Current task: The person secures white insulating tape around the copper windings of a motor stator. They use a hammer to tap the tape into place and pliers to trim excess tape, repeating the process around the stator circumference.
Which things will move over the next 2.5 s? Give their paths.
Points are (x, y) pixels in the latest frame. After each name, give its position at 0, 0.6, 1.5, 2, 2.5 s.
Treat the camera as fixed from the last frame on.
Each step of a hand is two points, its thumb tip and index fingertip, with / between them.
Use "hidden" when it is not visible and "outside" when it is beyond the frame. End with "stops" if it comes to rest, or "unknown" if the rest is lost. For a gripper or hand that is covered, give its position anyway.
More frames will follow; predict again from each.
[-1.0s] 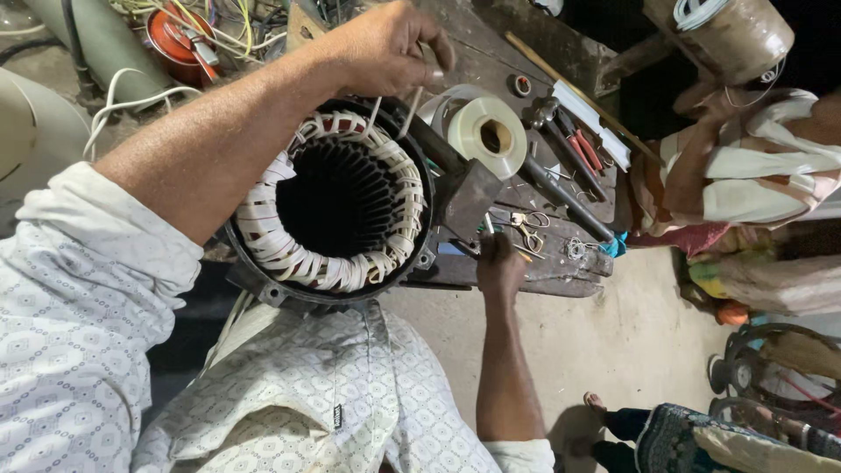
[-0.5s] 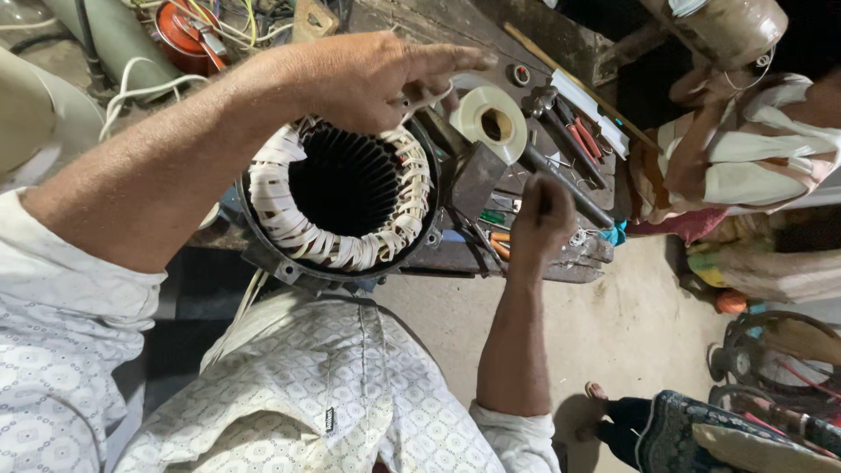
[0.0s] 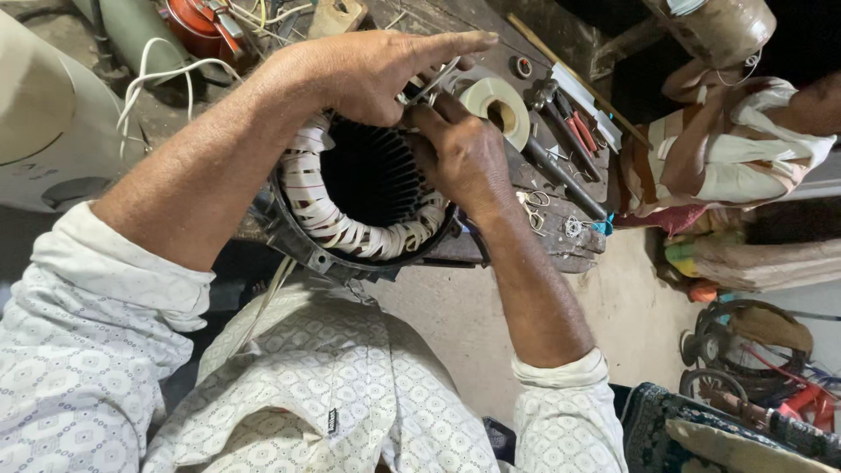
white binding tape strip: (431, 83) (438, 81) (423, 97) (413, 118) hidden
left hand: (389, 110)/(481, 35) (385, 108)/(482, 42) (403, 113)/(472, 46) (394, 116)/(468, 61) (369, 146)/(429, 128)
right hand: (414, 145)/(408, 119) (413, 137)/(411, 116) (408, 152)/(416, 138) (363, 184)/(382, 172) (380, 196)/(393, 166)

